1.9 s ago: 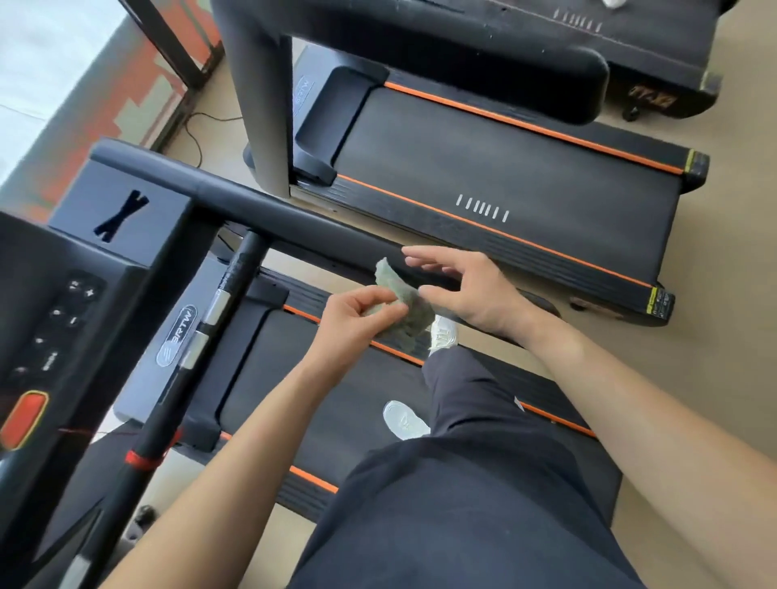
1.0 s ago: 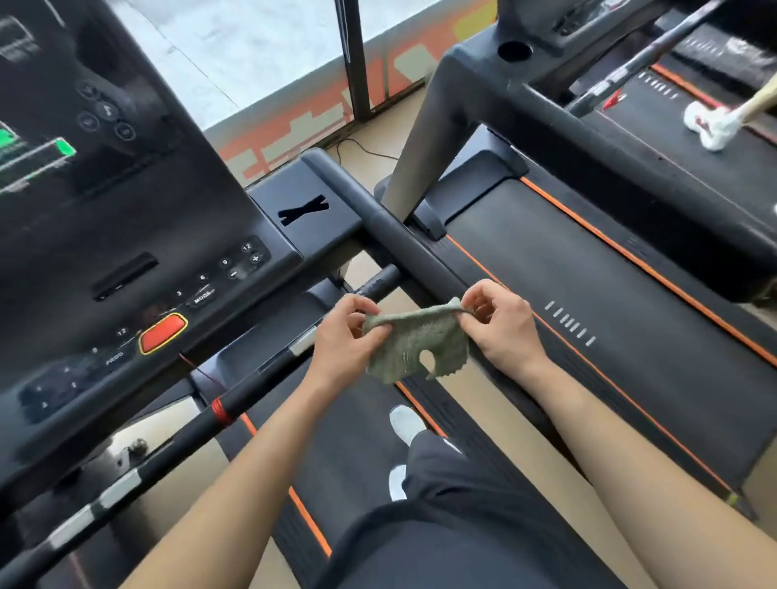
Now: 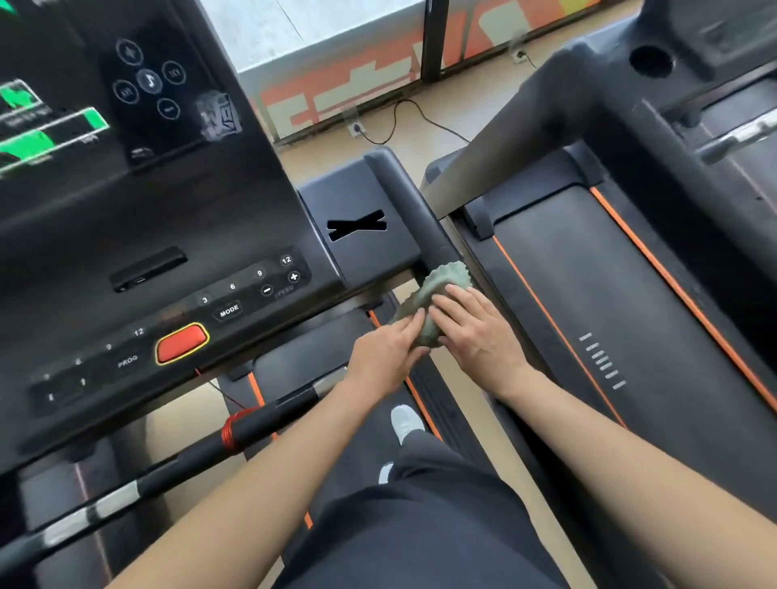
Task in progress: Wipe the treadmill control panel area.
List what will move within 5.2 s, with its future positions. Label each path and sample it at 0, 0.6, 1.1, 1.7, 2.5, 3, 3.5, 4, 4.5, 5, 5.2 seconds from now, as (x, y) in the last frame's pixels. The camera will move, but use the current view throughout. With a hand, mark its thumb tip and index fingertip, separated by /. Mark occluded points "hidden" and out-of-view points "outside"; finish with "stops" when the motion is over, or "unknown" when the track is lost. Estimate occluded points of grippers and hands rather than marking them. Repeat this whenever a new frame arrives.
small green cleaning cloth: (437, 295) (386, 352) (293, 405) (256, 431) (385, 354) (427, 334) (411, 344) (401, 350) (376, 367) (294, 411) (275, 419)
left hand: (426, 346)/(421, 306) (368, 386)/(363, 348) (282, 432)/(269, 397) (239, 460)/(228, 432) (375, 366)/(375, 336) (410, 338)/(418, 321) (425, 328)/(429, 326) (441, 331)/(442, 323) (386, 356)/(393, 335) (276, 419)/(290, 392) (254, 428)/(266, 407)
right hand: (449, 336)/(440, 309) (410, 357)/(398, 337) (316, 417)/(302, 384) (283, 434)/(262, 405) (410, 360)/(403, 331) (420, 391)/(423, 372) (421, 360)/(444, 333) (430, 340)/(445, 330) (387, 362)/(409, 347) (293, 416)/(306, 400) (271, 428)/(273, 414)

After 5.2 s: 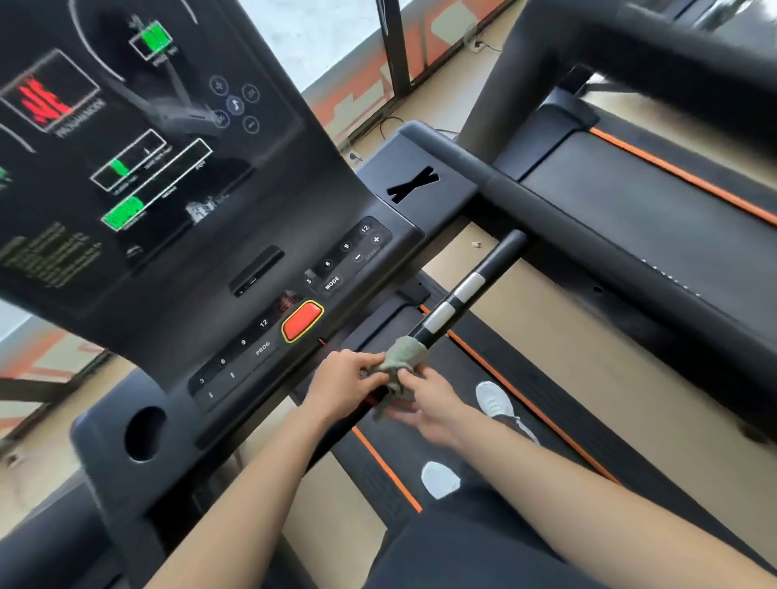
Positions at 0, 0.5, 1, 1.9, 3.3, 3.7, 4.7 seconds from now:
small green cleaning cloth: (399, 364) (401, 366) (468, 301) (493, 256) (307, 443) (318, 442) (305, 456)
left hand: (386, 374)/(388, 356) (399, 366)/(394, 363) (458, 301)/(457, 298) (472, 267)/(467, 278) (282, 453)/(272, 448) (317, 464)/(300, 436) (308, 473)/(286, 449)
right hand: (399, 373)/(394, 364) (408, 364)/(400, 366) (484, 309)/(483, 293) (502, 278)/(497, 247) (327, 416)/(324, 412) (332, 441)/(317, 421) (322, 467)/(287, 436)

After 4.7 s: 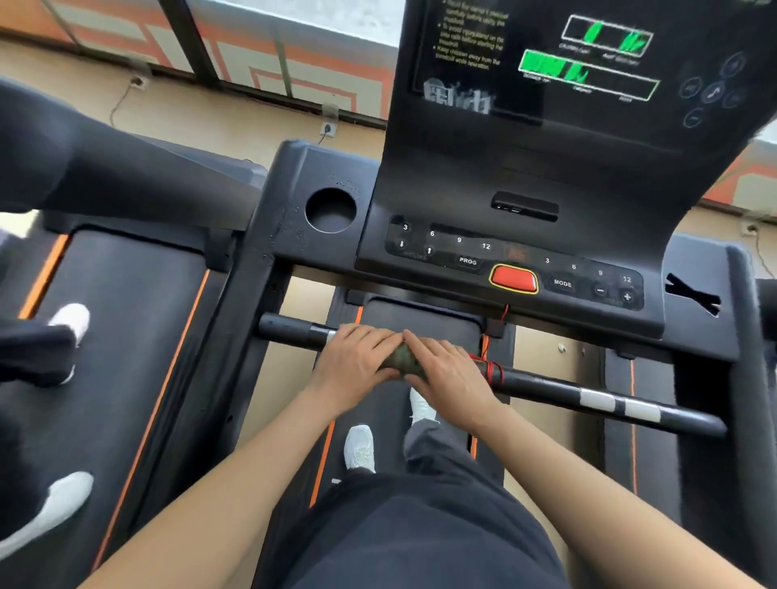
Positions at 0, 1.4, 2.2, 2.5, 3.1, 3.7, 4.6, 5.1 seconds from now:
small green cleaning cloth: (404, 358) (323, 343) (407, 361) (450, 374) (365, 347) (317, 355) (315, 341) (302, 337)
left hand: (397, 371)/(395, 336) (262, 328)/(278, 324) (393, 353)/(402, 351) (443, 367)/(458, 368) (340, 351)/(349, 349) (283, 349)/(283, 343) (291, 347)/(288, 351) (269, 326)/(283, 325)
right hand: (407, 379)/(408, 331) (286, 326)/(269, 311) (430, 376)/(404, 339) (473, 388)/(451, 349) (395, 369)/(375, 333) (300, 335)/(269, 315) (324, 317)/(310, 307) (328, 341)/(295, 321)

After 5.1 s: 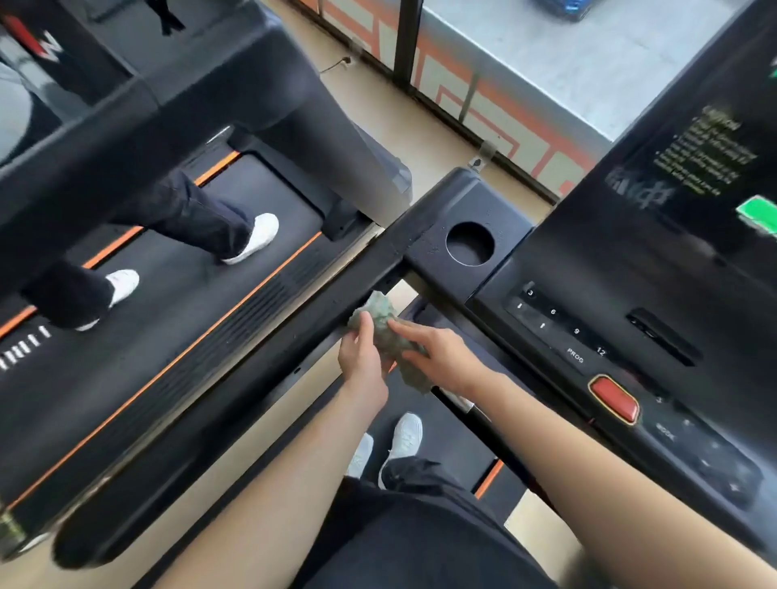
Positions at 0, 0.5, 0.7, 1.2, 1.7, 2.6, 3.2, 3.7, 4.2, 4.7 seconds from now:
small green cleaning cloth: (388, 336) (428, 379) (426, 389) (403, 389) (483, 454) (385, 360) (427, 398) (461, 434) (400, 318) (391, 325)
left hand: (368, 312)/(377, 317) (414, 375)/(417, 375) (399, 386)/(409, 388) (392, 389)/(406, 393) (467, 431)/(486, 441) (374, 351)/(391, 349) (414, 376)/(425, 380) (447, 414)/(457, 412) (386, 327)/(393, 307) (369, 345)/(373, 330)
right hand: (408, 353)/(390, 320) (455, 406)/(446, 389) (459, 412)/(455, 381) (492, 449)/(497, 407) (512, 473)/(518, 438) (521, 471)/(523, 457) (520, 468)/(521, 451) (519, 471)/(520, 452) (495, 457)/(507, 436) (444, 420)/(467, 387)

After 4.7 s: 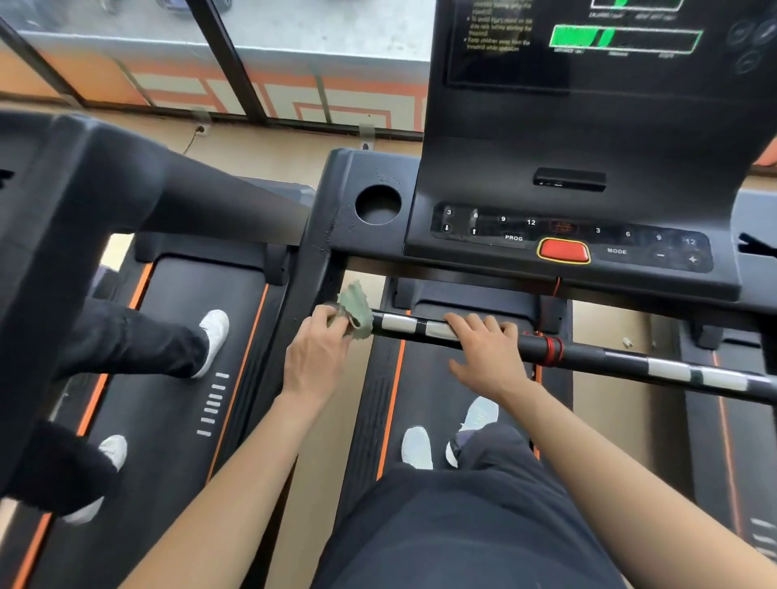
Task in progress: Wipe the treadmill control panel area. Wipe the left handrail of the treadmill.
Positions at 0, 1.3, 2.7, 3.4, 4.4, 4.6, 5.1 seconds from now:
small green cleaning cloth: (354, 310) (396, 307) (335, 203) (345, 217) (367, 163) (385, 177) (367, 209)
left hand: (347, 338)/(343, 324) (410, 318)/(397, 305) (322, 284)/(291, 264) (322, 282)/(291, 261) (319, 289)/(290, 263) stops
right hand: (448, 359)/(450, 320) (403, 308)/(391, 287) (328, 229)/(314, 203) (350, 250)/(330, 225) (368, 199)/(370, 163) (383, 217)/(391, 182) (372, 272)/(357, 245)

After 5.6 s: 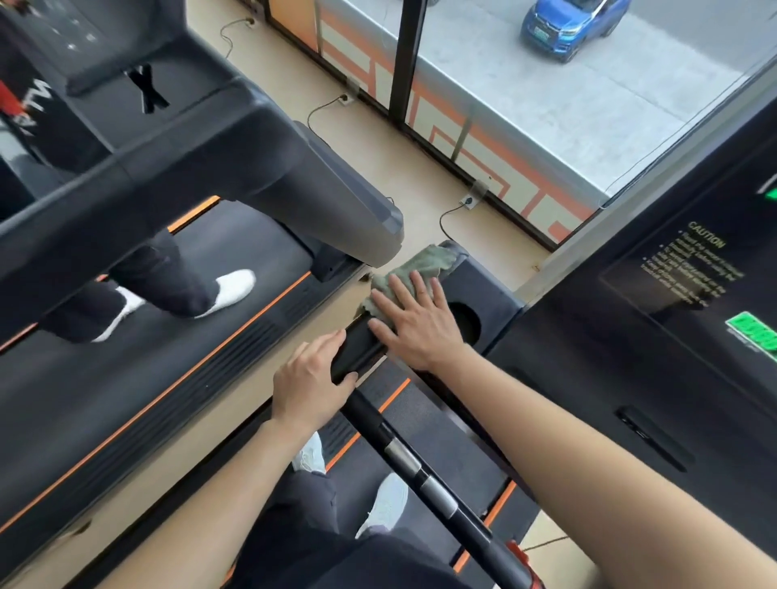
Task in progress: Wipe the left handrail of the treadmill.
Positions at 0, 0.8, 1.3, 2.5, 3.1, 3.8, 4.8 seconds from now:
small green cleaning cloth: (410, 277) (461, 323) (460, 321) (446, 334) (445, 341) (426, 329) (465, 234)
left hand: (353, 377)/(343, 332) (352, 374)/(341, 332) (355, 375)/(343, 331) (353, 375)/(341, 332) (420, 362)/(412, 346) (400, 317)/(400, 299) (403, 192)/(411, 184)
right hand: (372, 319)/(376, 287) (422, 359)/(439, 340) (408, 343)/(433, 314) (445, 369)/(438, 351) (457, 348)/(453, 330) (429, 364)/(447, 347) (535, 222)/(537, 226)

